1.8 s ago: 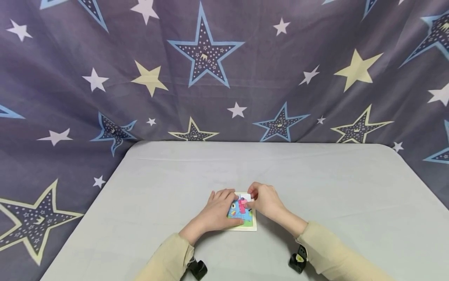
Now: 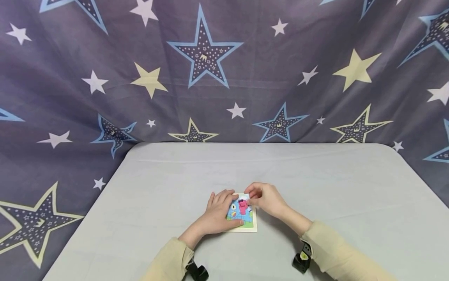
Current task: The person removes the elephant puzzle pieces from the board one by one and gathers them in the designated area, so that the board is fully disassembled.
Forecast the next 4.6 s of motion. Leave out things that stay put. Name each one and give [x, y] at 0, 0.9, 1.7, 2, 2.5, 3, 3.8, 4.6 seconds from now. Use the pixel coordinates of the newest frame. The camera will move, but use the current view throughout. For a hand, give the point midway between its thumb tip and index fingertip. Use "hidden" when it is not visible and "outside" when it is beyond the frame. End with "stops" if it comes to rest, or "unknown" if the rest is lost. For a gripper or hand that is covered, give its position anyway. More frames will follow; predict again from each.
pink and white corner puzzle piece: [244, 199] [247, 197] [256, 193] [259, 193] [265, 188] [269, 186] stops
right hand: [242, 198] [245, 195] [254, 192] [256, 191] [262, 187] [267, 183] stops

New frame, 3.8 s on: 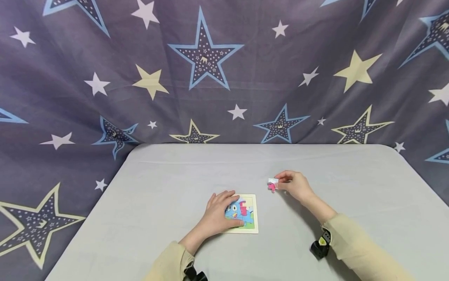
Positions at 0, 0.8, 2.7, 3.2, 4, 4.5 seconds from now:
right hand: [271, 182] [270, 183] [269, 184] [269, 184] [268, 186] [261, 193]

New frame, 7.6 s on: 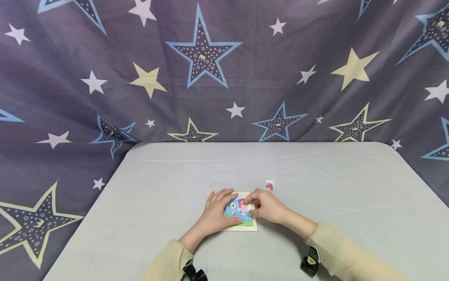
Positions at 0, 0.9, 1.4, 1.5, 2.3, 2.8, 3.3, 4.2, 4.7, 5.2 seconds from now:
pink and blue edge puzzle piece: [246, 208] [245, 208] [245, 208] [245, 208] [246, 207] [246, 206] [247, 201] [264, 192] [271, 188] [276, 186]
right hand: [241, 209] [241, 208] [242, 208] [241, 209] [242, 209] [243, 208] [245, 203] [261, 191] [268, 186] [273, 184]

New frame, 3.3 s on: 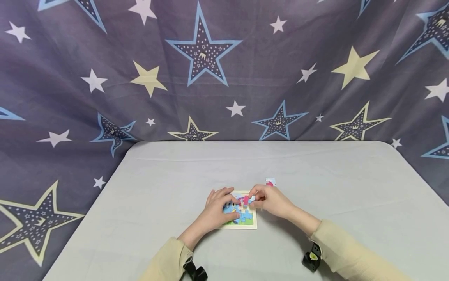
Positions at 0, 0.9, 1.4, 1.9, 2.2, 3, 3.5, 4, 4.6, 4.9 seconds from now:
pink and blue edge puzzle piece: [248, 200] [264, 190] [272, 187] [276, 185] [278, 184] [289, 181] stops
right hand: [245, 202] [261, 189] [268, 185] [273, 183] [276, 182] [285, 179] stops

